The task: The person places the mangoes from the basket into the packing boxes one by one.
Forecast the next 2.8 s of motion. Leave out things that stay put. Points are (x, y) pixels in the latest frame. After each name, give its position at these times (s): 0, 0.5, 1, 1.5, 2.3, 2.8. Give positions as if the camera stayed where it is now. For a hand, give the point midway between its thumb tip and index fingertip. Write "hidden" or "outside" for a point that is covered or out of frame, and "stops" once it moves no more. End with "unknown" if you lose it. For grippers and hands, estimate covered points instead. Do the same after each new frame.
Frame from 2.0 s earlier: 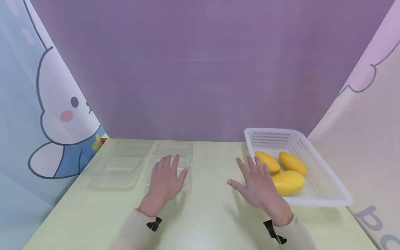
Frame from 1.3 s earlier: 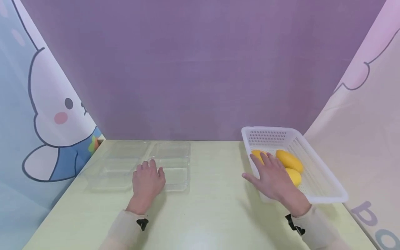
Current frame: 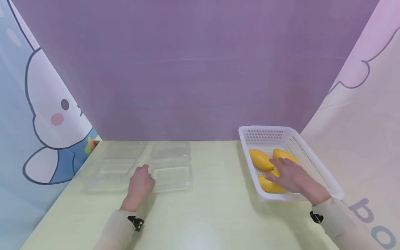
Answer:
large yellow mango: (276, 183) (276, 182) (276, 181) (278, 182) (278, 175) (274, 167)
clear plastic clamshell box: (171, 167) (177, 169) (185, 171) (190, 173) (194, 173) (196, 173)
left hand: (146, 173) (151, 172) (158, 174) (164, 175) (170, 177) (174, 180)
right hand: (265, 169) (267, 178) (270, 183) (270, 183) (270, 171) (267, 166)

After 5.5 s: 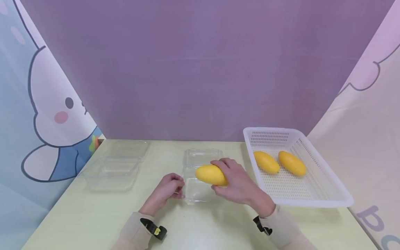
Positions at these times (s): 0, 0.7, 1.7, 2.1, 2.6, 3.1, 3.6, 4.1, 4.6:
large yellow mango: (216, 176) (206, 182) (202, 188) (203, 190) (204, 189) stops
right hand: (211, 175) (202, 182) (200, 187) (200, 188) (205, 184) (211, 166) (220, 158) (224, 162) (224, 162)

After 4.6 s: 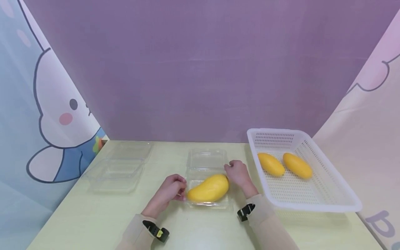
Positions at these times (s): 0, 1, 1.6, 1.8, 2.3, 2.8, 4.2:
left hand: (185, 184) (184, 184) (183, 184) (184, 184) (184, 183) (183, 182) (181, 176)
right hand: (227, 164) (228, 160) (227, 155) (228, 153) (229, 148) (231, 149) (232, 175)

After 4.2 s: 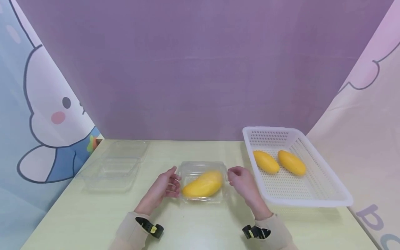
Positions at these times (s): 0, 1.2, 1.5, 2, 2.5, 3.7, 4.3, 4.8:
left hand: (178, 174) (179, 179) (179, 179) (179, 179) (180, 180) (177, 191) (180, 190) (181, 189)
right hand: (228, 173) (226, 183) (226, 185) (226, 195) (225, 200) (224, 199) (225, 199) (227, 190)

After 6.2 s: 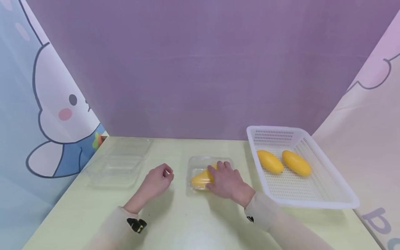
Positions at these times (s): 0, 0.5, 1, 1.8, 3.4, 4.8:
large yellow mango: (209, 176) (211, 175) (211, 172) (215, 165) (219, 161) (220, 159)
clear plastic clamshell box: (210, 174) (211, 173) (212, 170) (216, 163) (219, 159) (220, 158)
clear plastic clamshell box: (121, 163) (121, 163) (121, 163) (121, 163) (126, 165) (134, 166)
left hand: (171, 174) (150, 154) (129, 144) (104, 147) (95, 167) (106, 168)
right hand: (206, 178) (207, 176) (209, 173) (211, 166) (219, 156) (254, 144)

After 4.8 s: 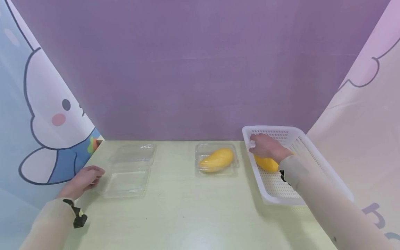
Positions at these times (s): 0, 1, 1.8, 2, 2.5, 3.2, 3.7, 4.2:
yellow mango: (266, 162) (266, 161) (266, 163) (266, 162) (267, 164) (268, 161) (272, 158) (274, 155)
clear plastic clamshell box: (130, 169) (137, 170) (147, 170) (148, 170) (152, 170) (157, 171) (158, 171) (161, 172)
left hand: (102, 173) (108, 173) (119, 173) (121, 173) (125, 173) (129, 173) (131, 174) (134, 174)
right hand: (249, 144) (257, 159) (259, 161) (258, 162) (258, 166) (261, 161) (264, 154) (264, 152)

